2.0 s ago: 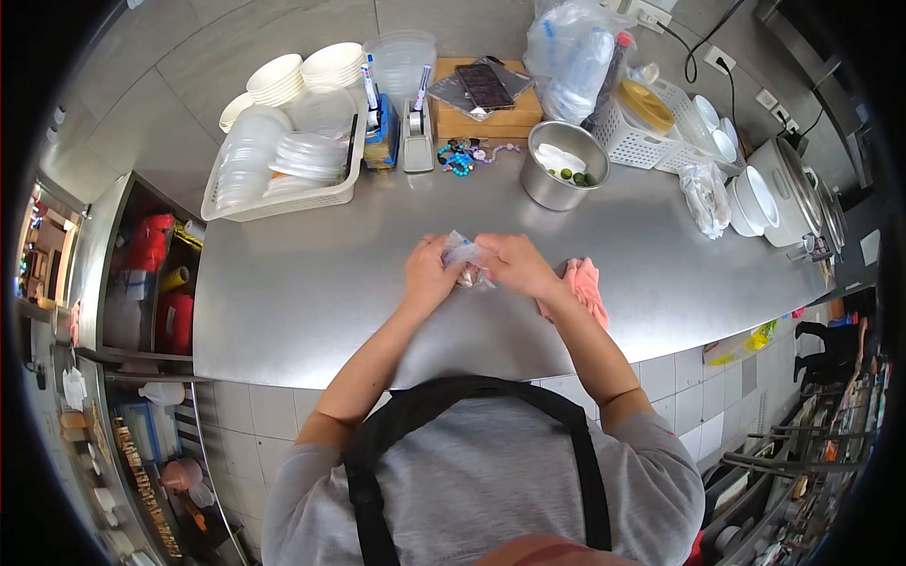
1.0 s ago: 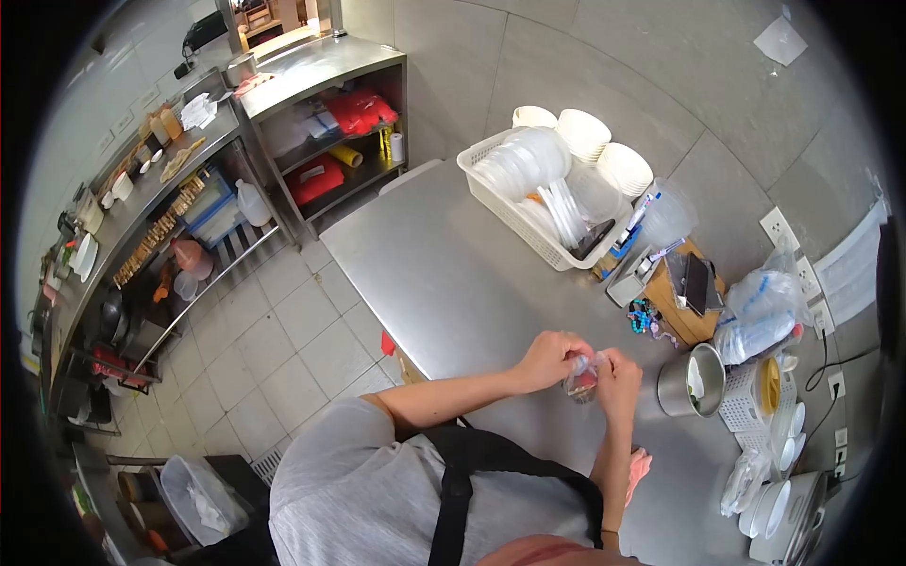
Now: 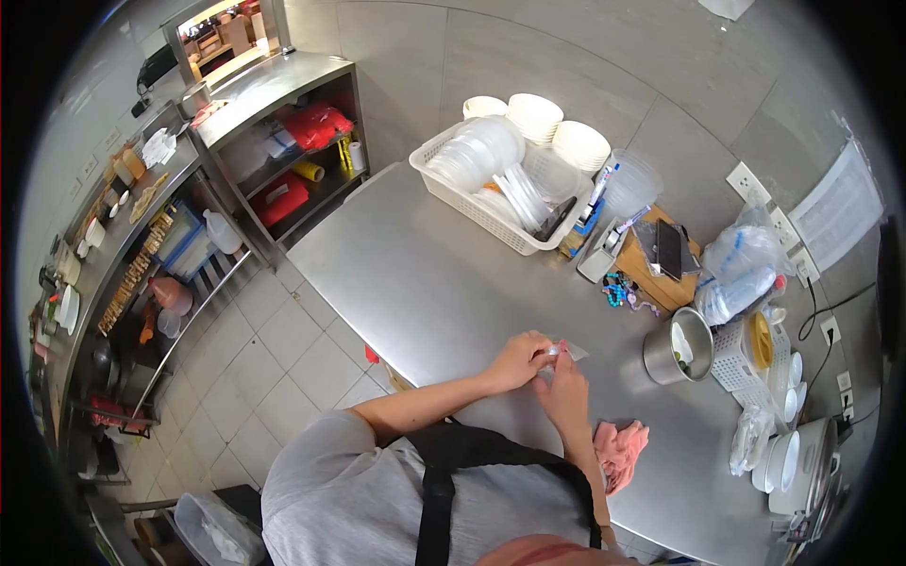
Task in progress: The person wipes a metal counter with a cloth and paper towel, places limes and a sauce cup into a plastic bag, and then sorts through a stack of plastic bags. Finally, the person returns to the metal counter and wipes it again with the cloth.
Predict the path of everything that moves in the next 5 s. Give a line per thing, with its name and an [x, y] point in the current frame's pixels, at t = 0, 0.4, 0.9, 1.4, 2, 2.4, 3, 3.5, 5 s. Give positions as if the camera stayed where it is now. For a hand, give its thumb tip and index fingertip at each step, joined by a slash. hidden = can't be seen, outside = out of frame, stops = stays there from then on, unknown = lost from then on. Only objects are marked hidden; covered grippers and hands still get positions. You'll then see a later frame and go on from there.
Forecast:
small clear bag with limes and sauce cup: [555, 354] [546, 357] [537, 350] [439, 235] [438, 228] [428, 238] stops
pink cloth: [619, 451] [619, 451] [619, 451] [634, 439] [612, 440] stops
bottle covered with a blue-printed bag: [732, 296] [732, 296] [732, 296] [732, 296] [732, 296] [732, 296] [732, 296] [732, 296] [686, 298]
left hand: [548, 357]/[550, 355] [540, 358]/[552, 348] [547, 348]/[551, 338] [442, 241]/[440, 228] [456, 242]/[445, 215] [532, 307]/[529, 272] [586, 393]/[588, 365] [587, 393]/[590, 365] [694, 329]/[695, 278]
right hand: [547, 365]/[555, 364] [552, 353]/[543, 360] [551, 359]/[545, 348] [624, 425]/[630, 413] [607, 440]/[622, 429] [661, 453]/[674, 438] [702, 460]/[708, 442] [749, 343]/[758, 333] [767, 315]/[763, 310]

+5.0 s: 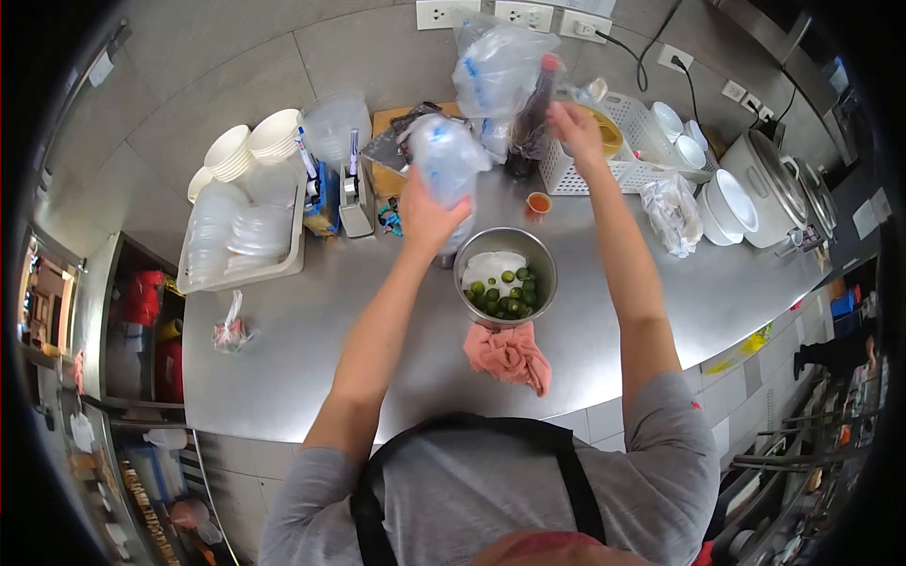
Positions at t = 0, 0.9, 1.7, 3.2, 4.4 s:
steel bowl of limes: [505, 277] [505, 277] [505, 277] [475, 293] [488, 272]
bottle covered with a blue-printed bag: [446, 173] [280, 242] stops
dark sauce bottle with red cap: [534, 116] [469, 169] [341, 256] stops
large bulky clear plastic bag: [498, 78] [498, 78] [492, 82] [418, 175] [418, 175]
left hand: [464, 200]/[420, 157] [304, 244]/[260, 233] [412, 338]/[390, 308] [452, 339]/[445, 319] [285, 456]/[288, 452]
right hand: [550, 108]/[548, 104] [465, 151]/[485, 130] [494, 46]/[503, 17] [521, 136]/[524, 129] [438, 294]/[434, 277]

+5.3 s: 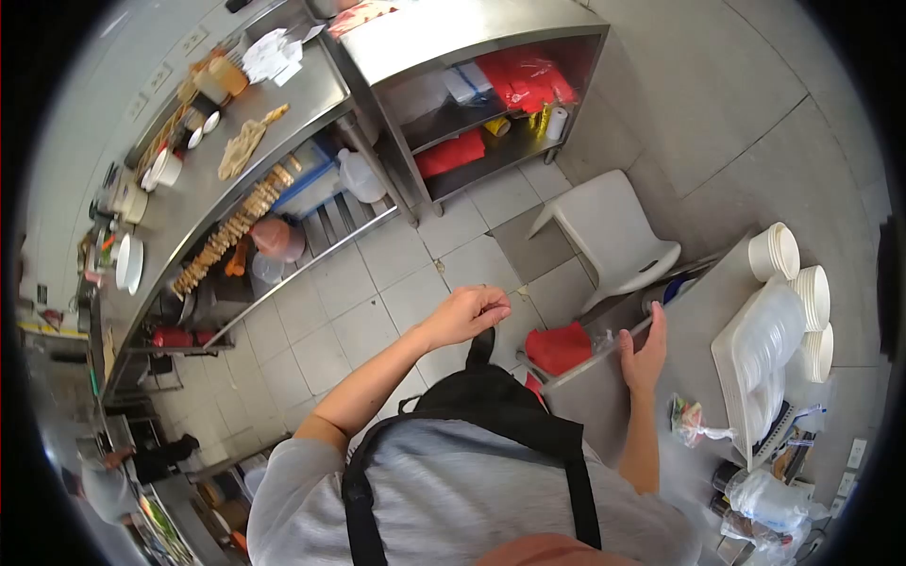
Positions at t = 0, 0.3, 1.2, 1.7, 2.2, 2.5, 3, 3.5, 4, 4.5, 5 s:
small white bag pack with blue stripe: [469, 82] [469, 82] [472, 97] [484, 137] [526, 151] [521, 211] [525, 218] [518, 224] [522, 233] stops
bag pack with dense blue print: hidden hidden hidden [497, 113] [538, 163] [538, 226] [545, 230] stops
large stack of white plastic bags: hidden hidden hidden hidden hidden hidden [445, 75] [447, 86] [458, 115] [455, 123] [455, 123]
left hand: [505, 311]/[503, 308] [503, 194]/[504, 201] [451, 95]/[452, 96] [459, 146]/[461, 145] [472, 96]/[466, 86] [464, 84]/[456, 72] [452, 79]/[456, 69] [452, 85]/[451, 82] [467, 124]/[471, 113] [458, 72]/[458, 66] [443, 80]/[441, 67]
right hand: [625, 332]/[657, 303] [625, 304]/[650, 282] [546, 212]/[550, 208] [505, 173]/[518, 178] [534, 179]/[539, 185] [532, 240]/[536, 245] [538, 244]/[542, 248] stops

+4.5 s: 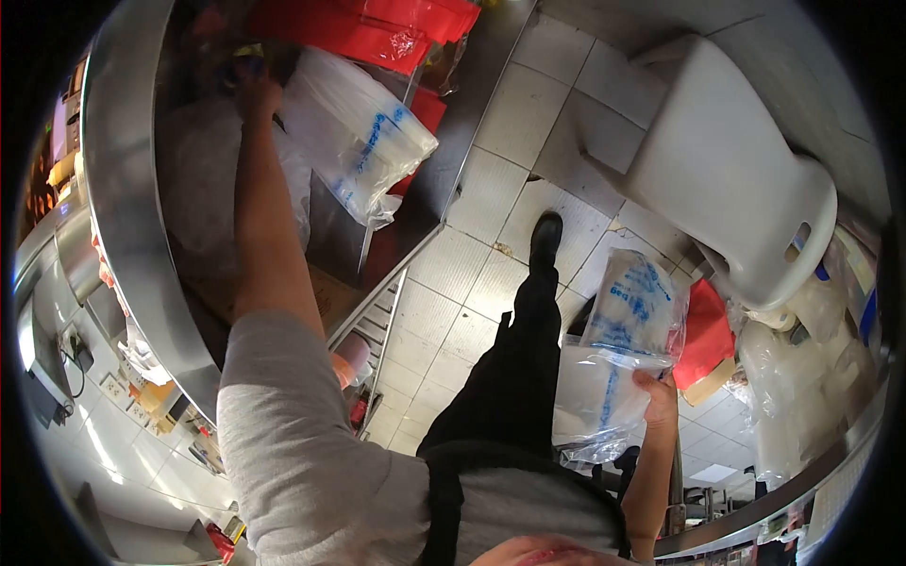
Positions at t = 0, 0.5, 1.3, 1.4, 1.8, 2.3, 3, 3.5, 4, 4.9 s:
small white bag pack with blue stripe: [606, 396] [606, 386] [601, 450] [598, 465] [582, 545] outside outside [746, 547] [772, 526] [772, 526]
bag pack with dense blue print: [637, 303] [637, 291] [658, 361] [658, 381] [651, 502] outside outside [768, 546] [798, 513] [798, 513]
large stack of white plastic bags: [358, 132] [358, 132] [376, 92] [392, 101] [530, 337] [633, 556] outside [752, 544] stops
left hand: [273, 77]/[262, 68] [274, 101]/[249, 92] [353, 97]/[346, 107] [362, 111]/[369, 109] [519, 364]/[526, 328] outside/[626, 548] outside outside/[742, 552] [541, 471]/[544, 442] [301, 64]/[278, 63]
right hand: [637, 376]/[648, 344] [637, 368]/[644, 339] [636, 439]/[657, 401] [633, 454]/[655, 417] [613, 543]/[635, 521] outside outside [737, 558]/[747, 547] [750, 538]/[750, 534] unknown

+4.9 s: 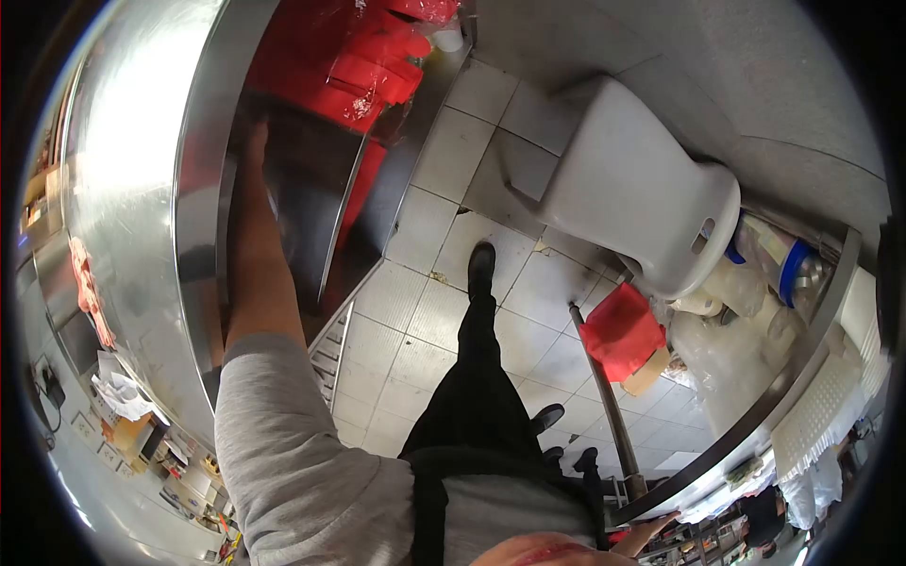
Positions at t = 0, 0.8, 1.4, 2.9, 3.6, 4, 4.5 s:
large stack of white plastic bags: [726, 496] [726, 496] [726, 496] [737, 484] [709, 506] [711, 503] [735, 508]
clear plastic wrapper with blue lettering: hidden hidden [591, 348] [696, 469] [696, 469] [696, 469] [742, 470]
left hand: [268, 110]/[246, 107] [283, 152]/[279, 148] [569, 433]/[576, 429] [691, 511]/[714, 505] [677, 533]/[687, 532] [669, 539]/[675, 536] [728, 540]/[749, 543]

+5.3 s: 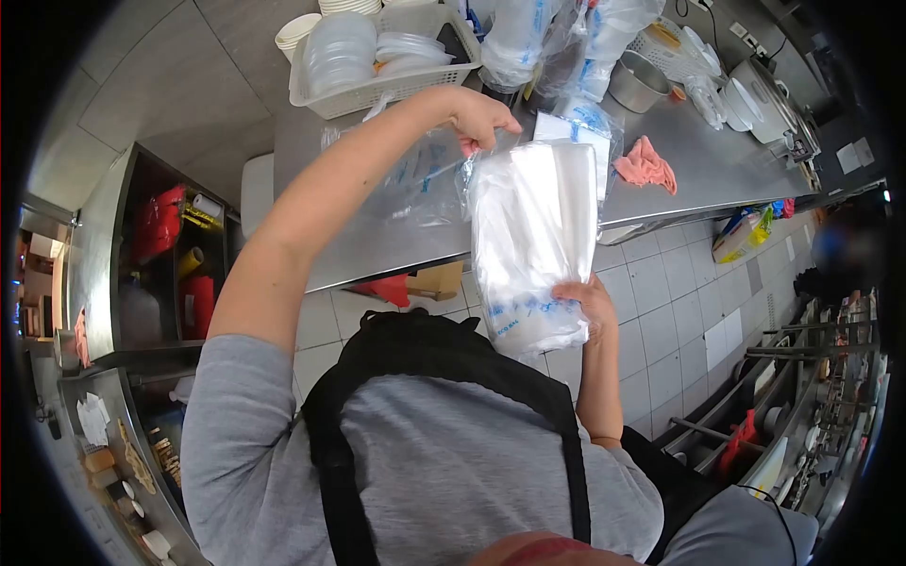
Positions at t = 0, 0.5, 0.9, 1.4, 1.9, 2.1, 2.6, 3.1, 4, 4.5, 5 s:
small white bag pack with blue stripe: [578, 141] [578, 141] [578, 141] [578, 141] [578, 141] [578, 141] [578, 141] [578, 141] [573, 156] [571, 143] [541, 164]
bag pack with dense blue print: [585, 113] [585, 113] [585, 113] [585, 113] [585, 113] [585, 113] [585, 113] [585, 113] [585, 113] [585, 113] [563, 141]
large stack of white plastic bags: [534, 243] [523, 252] [516, 251] [508, 235] [479, 220] [489, 201] [630, 245] [708, 230] [685, 148] [696, 148] [696, 148]
clear plastic wrapper with blue lettering: [429, 173] [433, 117] [507, 134] [513, 141] [475, 142] [498, 140] [638, 219] [714, 213] [679, 134] [692, 133] [692, 133]
left hand: [481, 149]/[517, 136] [523, 165]/[570, 144] [535, 210]/[571, 208] [480, 205]/[485, 157] [417, 244]/[441, 229] [410, 133]/[434, 109] [632, 242]/[633, 219] [710, 255]/[708, 231] [561, 168]/[529, 144] [550, 143]/[536, 139] [513, 172]/[502, 169]
right hand: [557, 289]/[554, 267] [548, 296]/[545, 274] [539, 292]/[535, 265] [521, 282]/[515, 255] [499, 275]/[493, 233] [504, 264]/[504, 228] [628, 298]/[633, 272] [695, 270]/[693, 265] [716, 183]/[720, 161] [654, 175]/[649, 162] [582, 193]/[577, 174]

